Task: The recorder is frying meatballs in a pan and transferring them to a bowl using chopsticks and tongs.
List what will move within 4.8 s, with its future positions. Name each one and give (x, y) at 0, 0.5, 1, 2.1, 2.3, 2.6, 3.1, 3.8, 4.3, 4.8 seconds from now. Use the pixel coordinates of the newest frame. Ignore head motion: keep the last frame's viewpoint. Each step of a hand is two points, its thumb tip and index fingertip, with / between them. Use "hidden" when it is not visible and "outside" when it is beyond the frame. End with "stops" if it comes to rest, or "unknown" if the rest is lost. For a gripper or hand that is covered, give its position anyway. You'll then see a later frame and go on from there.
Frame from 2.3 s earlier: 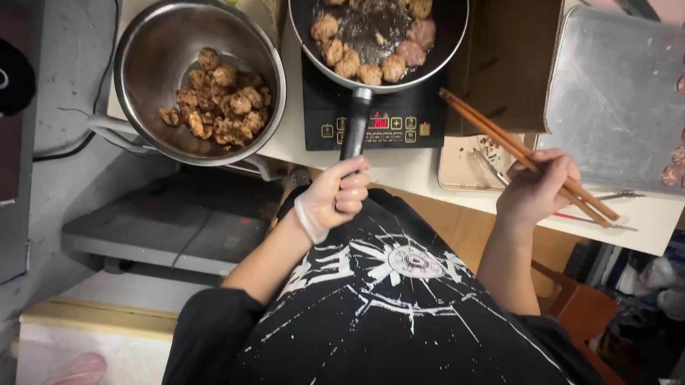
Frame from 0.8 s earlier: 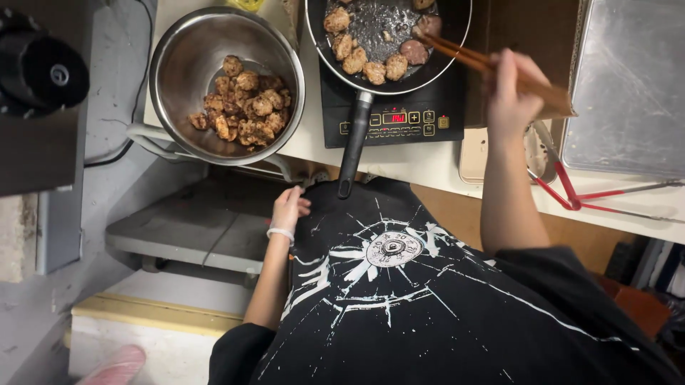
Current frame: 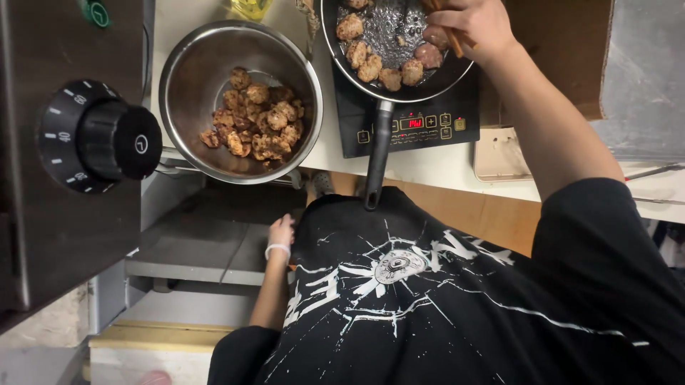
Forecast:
pair of wooden chopsticks: (447, 27) hidden hidden (489, 93) (511, 137) (526, 156) (514, 148) (491, 155) (448, 91) (484, 75)
left hand: (288, 215)/(293, 223) (286, 223)/(294, 230) (280, 223)/(288, 229) (272, 216)/(279, 223) (282, 216)/(288, 224) (294, 204)/(299, 213) (294, 223)/(301, 229) (296, 217)/(300, 223) (292, 225)/(298, 231) (289, 211)/(295, 217)

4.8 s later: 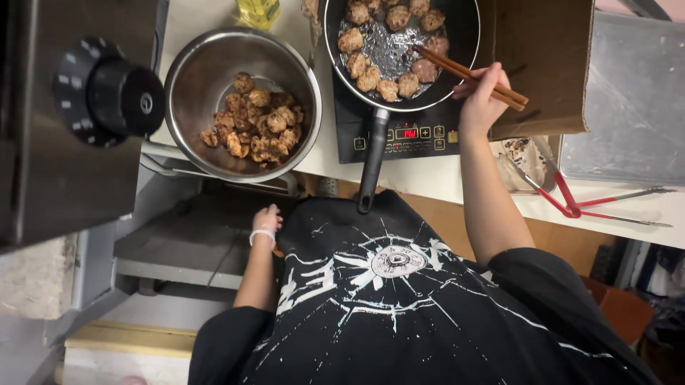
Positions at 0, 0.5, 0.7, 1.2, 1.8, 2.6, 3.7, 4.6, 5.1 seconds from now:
pair of wooden chopsticks: (470, 77) (472, 82) (456, 80) (468, 72) (684, 165) (585, 191) (388, 85) (392, 82) (435, 78)
left hand: (274, 205)/(280, 212) (270, 209)/(275, 215) (272, 208)/(277, 214) (274, 210)/(280, 216) (274, 208)/(279, 215) (279, 229)/(286, 233) (261, 210)/(267, 217) stops
right hand: (495, 68)/(475, 77) (497, 73)/(479, 80) (464, 74)/(456, 80) (495, 61)/(474, 71) outside (621, 202)/(599, 195) (390, 78)/(390, 82) (396, 76)/(397, 81) (440, 71)/(438, 79)

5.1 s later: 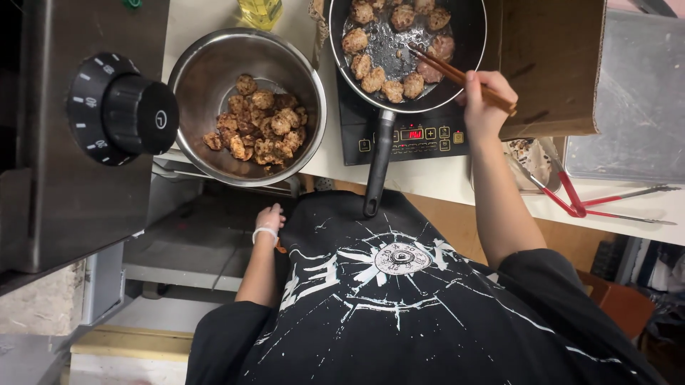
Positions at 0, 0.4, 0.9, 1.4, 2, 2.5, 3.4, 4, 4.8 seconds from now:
pair of wooden chopsticks: (462, 79) (440, 94) (499, 103) (609, 144) (618, 151) (615, 147) (458, 80) (461, 78) (459, 68)
right hand: (468, 73)/(465, 80) (441, 89)/(442, 95) (523, 106)/(509, 111) (640, 142)/(622, 145) (623, 135)/(619, 135) (634, 155)/(625, 150) (466, 74)/(457, 82) (482, 70)/(466, 80) (481, 57)/(462, 67)

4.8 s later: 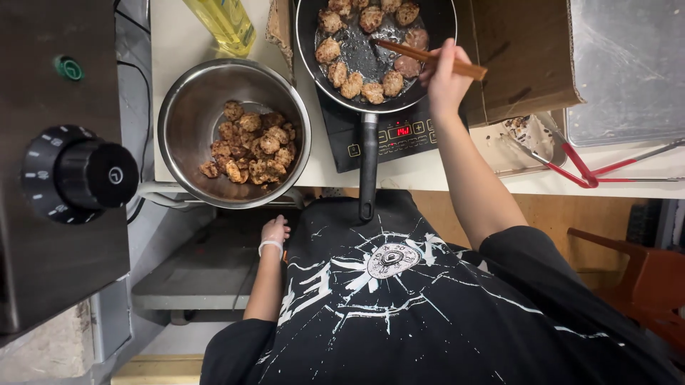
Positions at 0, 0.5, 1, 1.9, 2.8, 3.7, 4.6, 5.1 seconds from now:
pair of wooden chopsticks: (430, 58) (430, 59) (425, 57) outside (597, 148) (643, 150) (458, 42) (403, 15)
left hand: (281, 214)/(288, 220) (283, 214)/(289, 220) (283, 213)/(289, 219) (297, 222)/(302, 228) (530, 187)/(522, 186) (471, 196)/(467, 205) (274, 211)/(287, 211) (272, 229)/(285, 236)
right hand: (449, 44)/(433, 57) (455, 46)/(437, 57) (434, 45)/(423, 60) outside (643, 155)/(620, 152) (684, 158)/(663, 155) (459, 33)/(453, 42) (394, 34)/(401, 25)

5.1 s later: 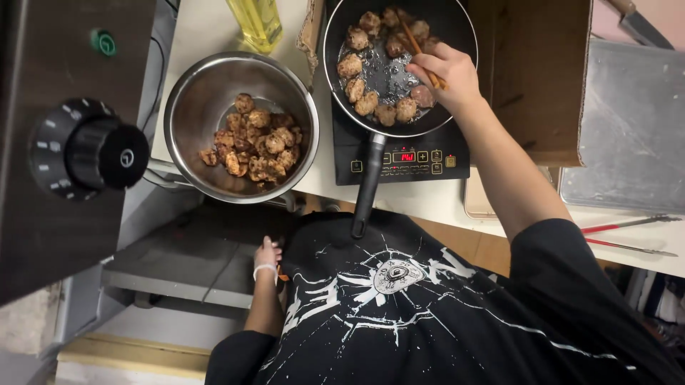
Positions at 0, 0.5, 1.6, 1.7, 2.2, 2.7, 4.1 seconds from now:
pair of wooden chopsticks: (420, 51) (421, 56) (483, 94) (496, 121) (476, 101) (465, 71) (458, 78)
left hand: (267, 233)/(279, 242) (276, 220)/(286, 228) (276, 226)/(286, 233) (275, 227)/(286, 235) (277, 215)/(285, 224) stops
right hand: (409, 67)/(417, 60) (412, 65)/(417, 61) (503, 92)/(491, 100) (531, 123)/(509, 127) (484, 102)/(481, 102) (450, 89)/(461, 85) (471, 70)/(464, 77)

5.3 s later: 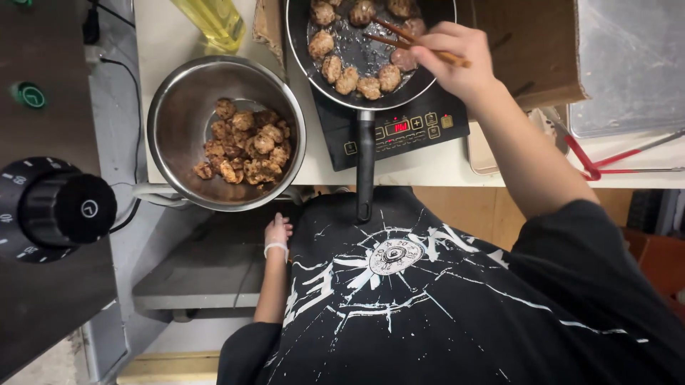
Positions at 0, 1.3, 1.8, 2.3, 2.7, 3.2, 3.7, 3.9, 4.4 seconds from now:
pair of wooden chopsticks: (420, 45) (433, 11) (423, 44) (533, 107) (572, 134) (590, 134) (586, 132) (588, 133) (592, 135)
black frying pan: (370, 32) (370, 32) (370, 32) (370, 32) (408, 13) (417, 13) (403, 28) (406, 30) (415, 28)
dark browned meatball: (362, 13) (350, 27) (368, 14) stops
left hand: (278, 212)/(288, 219) (278, 210)/(287, 216) (276, 210)/(284, 217) (354, 187)/(370, 191) (405, 143)/(404, 159) (431, 131)/(445, 135) (419, 168)/(422, 171) (421, 171)/(420, 176) (421, 173)/(416, 178)
right hand: (415, 57)/(419, 52) outside/(444, 3) (425, 47)/(422, 50) (582, 110)/(556, 114) (623, 140)/(597, 144) (644, 136)/(615, 143) (641, 130)/(610, 138) (642, 130)/(609, 138) (648, 134)/(614, 141)

